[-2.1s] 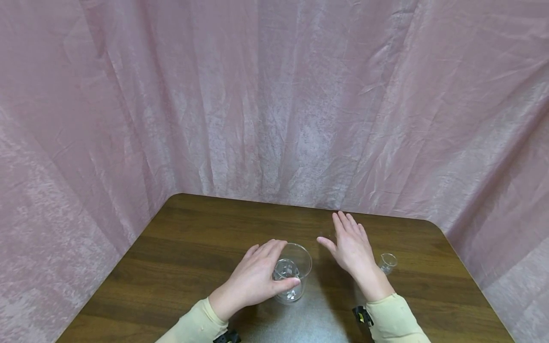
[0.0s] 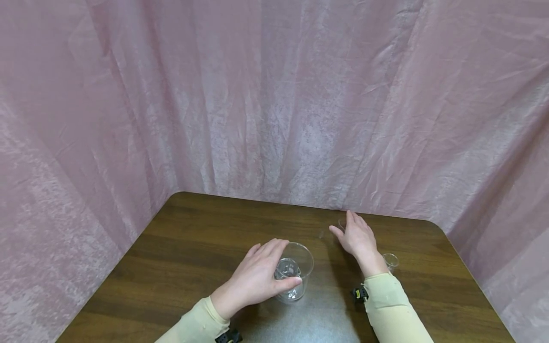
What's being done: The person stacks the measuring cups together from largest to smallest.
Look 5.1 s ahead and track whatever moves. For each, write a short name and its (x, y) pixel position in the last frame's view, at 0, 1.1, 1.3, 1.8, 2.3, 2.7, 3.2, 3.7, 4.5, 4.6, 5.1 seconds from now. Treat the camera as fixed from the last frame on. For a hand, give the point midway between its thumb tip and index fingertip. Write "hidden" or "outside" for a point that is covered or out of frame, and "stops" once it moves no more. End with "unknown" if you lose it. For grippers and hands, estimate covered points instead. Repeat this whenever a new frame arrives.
small clear glass measuring cup: (342, 229) (343, 228) (343, 229) (342, 229) (341, 230) (340, 232) (339, 234) (338, 235) (335, 237) stops
right hand: (337, 218) (341, 222) (341, 223) (340, 227) (339, 229) (338, 231) (337, 231) (336, 232) (332, 234) stops

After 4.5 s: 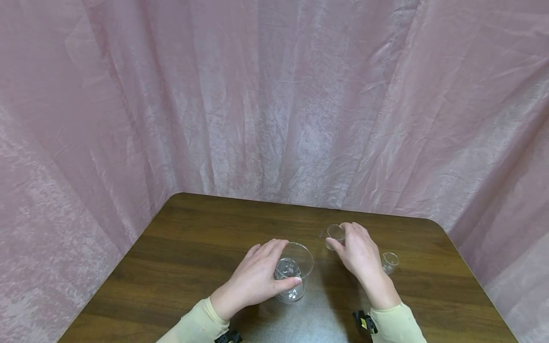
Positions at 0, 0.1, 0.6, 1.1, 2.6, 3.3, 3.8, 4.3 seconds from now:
small clear glass measuring cup: (335, 236) (334, 236) (330, 236) (327, 235) (323, 237) (317, 241) (310, 245) (304, 250)
right hand: (332, 234) (331, 233) (327, 233) (324, 233) (320, 233) (312, 239) (305, 244) (300, 247)

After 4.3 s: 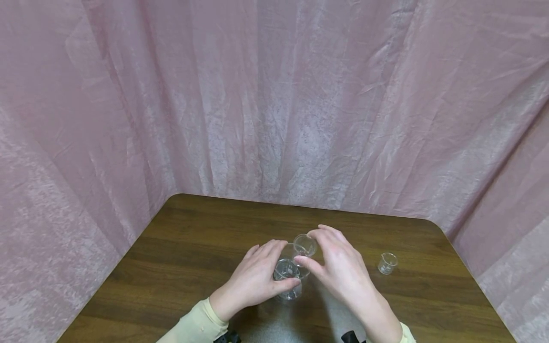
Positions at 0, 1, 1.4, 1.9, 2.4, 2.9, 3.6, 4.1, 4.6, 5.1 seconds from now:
small clear glass measuring cup: (304, 251) (296, 255) (296, 256) (295, 259) (295, 260) (294, 259) (292, 260) (292, 262) stops
right hand: (300, 248) (292, 254) (292, 254) (291, 257) (290, 260) (290, 259) (288, 259) (289, 261) (288, 262) (288, 265)

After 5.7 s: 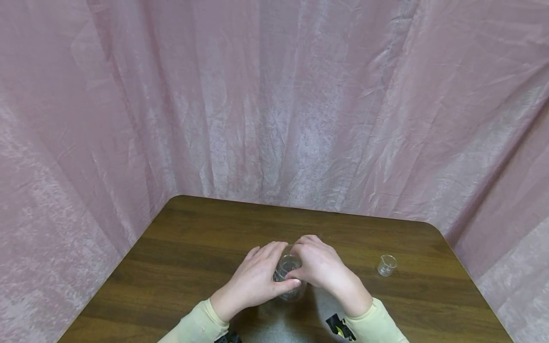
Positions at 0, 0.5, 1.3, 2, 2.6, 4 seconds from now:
right hand: (288, 269) (288, 272) (289, 273) (289, 274) (287, 273) (290, 258)

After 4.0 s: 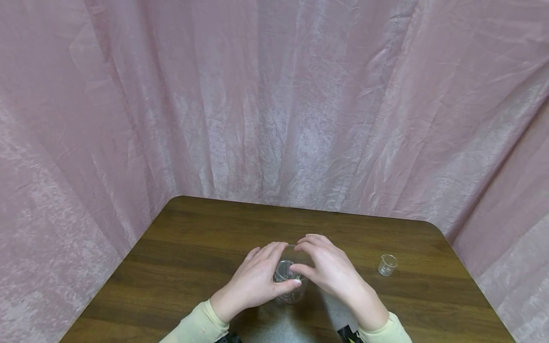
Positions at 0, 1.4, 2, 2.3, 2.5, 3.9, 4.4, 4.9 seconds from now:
right hand: (290, 258) (310, 245) (319, 243) (323, 243) (326, 243) (343, 239) (351, 238) (359, 238)

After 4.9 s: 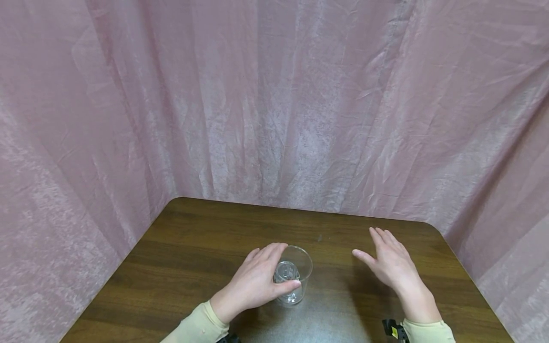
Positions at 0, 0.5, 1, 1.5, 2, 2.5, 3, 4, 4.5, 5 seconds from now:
right hand: (358, 238) (366, 240) (372, 241) (378, 244) (379, 248) (379, 251) (378, 255) (381, 264) (376, 260) (378, 261)

